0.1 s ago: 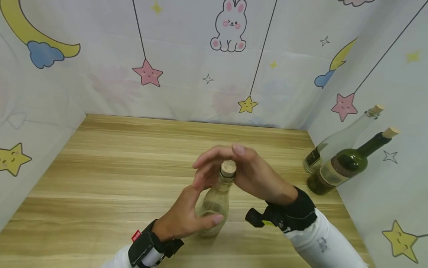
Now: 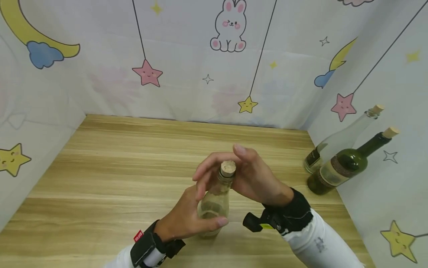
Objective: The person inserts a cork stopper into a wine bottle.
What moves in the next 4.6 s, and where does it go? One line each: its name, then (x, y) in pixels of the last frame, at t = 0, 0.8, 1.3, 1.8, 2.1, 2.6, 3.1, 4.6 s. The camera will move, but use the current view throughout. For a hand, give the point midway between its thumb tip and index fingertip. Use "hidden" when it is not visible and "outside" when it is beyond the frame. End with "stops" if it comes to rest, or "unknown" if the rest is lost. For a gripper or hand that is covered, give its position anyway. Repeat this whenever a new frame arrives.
clear glass wine bottle: (216, 203) (217, 203) (217, 203) (221, 202) (219, 202) (218, 204) (228, 212) hidden
left hand: (223, 196) (224, 207) (224, 206) (226, 206) (227, 205) (226, 203) (228, 201) unknown
right hand: (211, 163) (220, 179) (219, 179) (207, 186) (205, 185) (206, 183) (213, 181) unknown

